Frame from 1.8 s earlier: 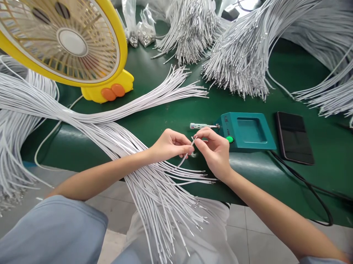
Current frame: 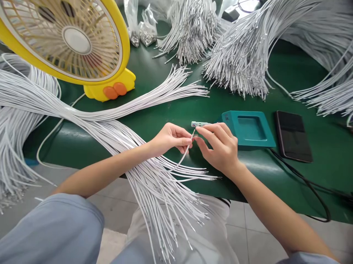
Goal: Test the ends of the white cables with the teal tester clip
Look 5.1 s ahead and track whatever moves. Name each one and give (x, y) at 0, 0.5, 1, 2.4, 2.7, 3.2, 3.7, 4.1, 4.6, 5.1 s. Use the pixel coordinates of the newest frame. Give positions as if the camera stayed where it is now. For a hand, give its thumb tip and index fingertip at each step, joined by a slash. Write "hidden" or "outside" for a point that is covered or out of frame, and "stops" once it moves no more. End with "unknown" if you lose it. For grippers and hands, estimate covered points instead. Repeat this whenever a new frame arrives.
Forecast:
white cable: (183, 158) (185, 160) (184, 160) (180, 154) (180, 153) (180, 154) (180, 154) (181, 155) (187, 190) (159, 144)
left hand: (196, 141)/(194, 142) (198, 149)/(195, 147) (198, 148)/(195, 146) (191, 135)/(193, 125) (190, 133)/(192, 125) (189, 135)/(191, 129) (187, 135)/(188, 127) (197, 137)/(198, 131) (221, 198)/(208, 200) (188, 137)/(186, 137)
right hand: (199, 137)/(195, 131) (198, 134)/(197, 129) (197, 137)/(198, 134) (208, 127)/(206, 124) (206, 129)/(211, 130) (204, 132)/(209, 134) (213, 118)/(207, 115) (218, 136)/(208, 133) (196, 143)/(187, 147) (184, 169)/(176, 172)

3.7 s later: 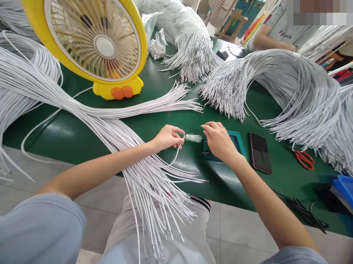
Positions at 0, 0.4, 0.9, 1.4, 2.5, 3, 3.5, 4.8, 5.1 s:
white cable: (175, 158) (180, 157) (182, 188) (161, 146) hidden hidden hidden hidden hidden
white cable: hidden hidden hidden hidden (183, 166) (181, 159) (181, 158) (179, 160) (179, 159)
left hand: (184, 141)/(185, 135) (195, 143)/(196, 138) (209, 195)/(198, 196) (186, 143)/(183, 143) (210, 170)/(202, 172) (204, 149)/(194, 151) (200, 152)/(192, 148) stops
right hand: (206, 130)/(200, 127) (211, 145)/(205, 141) (192, 149)/(183, 152) (179, 170)/(171, 173) (187, 158)/(185, 157) (197, 146)/(193, 143) (198, 147)/(194, 145) (196, 144)/(196, 148) (197, 147)/(198, 151)

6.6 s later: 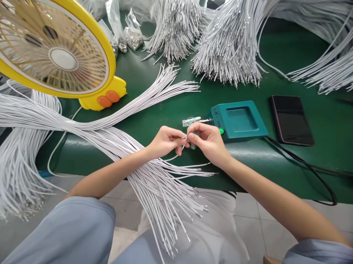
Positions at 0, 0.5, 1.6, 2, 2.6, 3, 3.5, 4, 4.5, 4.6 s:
white cable: (176, 156) (176, 156) (173, 156) (171, 156) (170, 159) (170, 158) (171, 157) (168, 152) stops
left hand: (195, 141)/(187, 146) (189, 139)/(187, 143) (189, 139)/(187, 143) (186, 138)/(186, 145) (188, 142)/(188, 145) (190, 138)/(187, 141) (190, 143)/(186, 146) (181, 136)/(183, 141) (185, 134)/(184, 136) (185, 135)/(184, 138)
right hand: (187, 134)/(190, 137) (191, 131)/(188, 133) (189, 133)/(188, 141) (187, 135)/(185, 136) (185, 137)/(186, 140) (191, 135)/(194, 141) (185, 136)/(186, 139) (186, 145)/(193, 150) (191, 131)/(181, 125) (190, 132)/(179, 127)

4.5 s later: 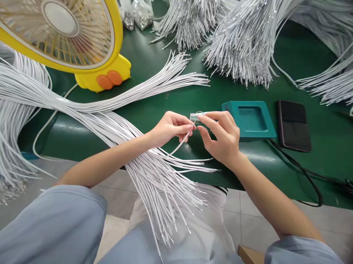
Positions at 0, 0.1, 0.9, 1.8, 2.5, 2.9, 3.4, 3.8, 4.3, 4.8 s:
white cable: (178, 148) (175, 147) (177, 150) (176, 143) (177, 144) (176, 144) (175, 145) (178, 151) (188, 183) (161, 150)
left hand: (199, 127)/(195, 129) (199, 128)/(195, 132) (197, 132)/(193, 136) (189, 119)/(193, 108) (189, 124)/(190, 116) (190, 124)/(190, 116) (196, 122)/(195, 114) (216, 145)/(207, 148) (228, 181)/(220, 188) (192, 143)/(189, 143)
right hand: (202, 126)/(194, 117) (201, 126)/(191, 119) (200, 128)/(196, 131) (206, 122)/(207, 111) (207, 120)/(208, 124) (213, 108)/(211, 108) (235, 106)/(220, 104) (196, 140)/(188, 142) (198, 136)/(189, 140) (193, 136)/(184, 141)

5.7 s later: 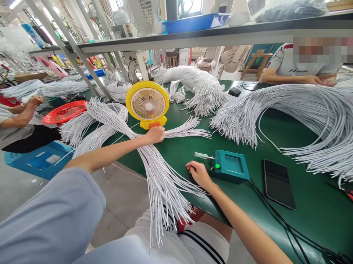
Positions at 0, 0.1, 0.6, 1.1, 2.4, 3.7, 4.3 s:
white cable: hidden hidden (184, 192) (183, 167) stops
left hand: (164, 135)/(163, 135) (165, 132)/(164, 135) (197, 204)/(196, 206) (195, 156)/(194, 159) (196, 163)/(193, 162) (196, 158)/(194, 161) (196, 158)/(194, 163)
right hand: (192, 168)/(186, 168) (192, 168)/(186, 168) (191, 167)/(186, 167) (195, 156)/(194, 154) stops

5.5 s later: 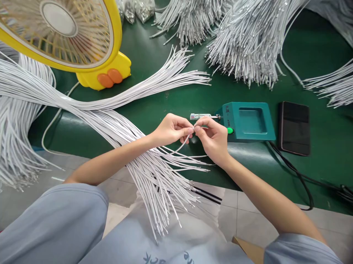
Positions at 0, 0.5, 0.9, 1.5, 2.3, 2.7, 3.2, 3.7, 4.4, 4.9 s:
white cable: (181, 147) (182, 150) (177, 143) (176, 140) (176, 142) (170, 140) (177, 142) (178, 141) (176, 141) (174, 152)
left hand: (201, 131)/(193, 134) (201, 138)/(194, 141) (186, 126)/(189, 131) (188, 119)/(192, 110) (187, 124)/(193, 117) (184, 121)/(192, 116) (188, 123)/(193, 116) (190, 123)/(193, 116) (188, 122)/(191, 116) (201, 137)/(197, 133)
right hand: (195, 126)/(195, 129) (195, 130)/(196, 136) (190, 133)/(195, 140) (204, 121)/(206, 119) (191, 120)/(193, 125) (196, 126)/(203, 134) (206, 120)/(207, 114) (207, 120)/(209, 122) (216, 104)/(209, 102) (217, 115)/(203, 113)

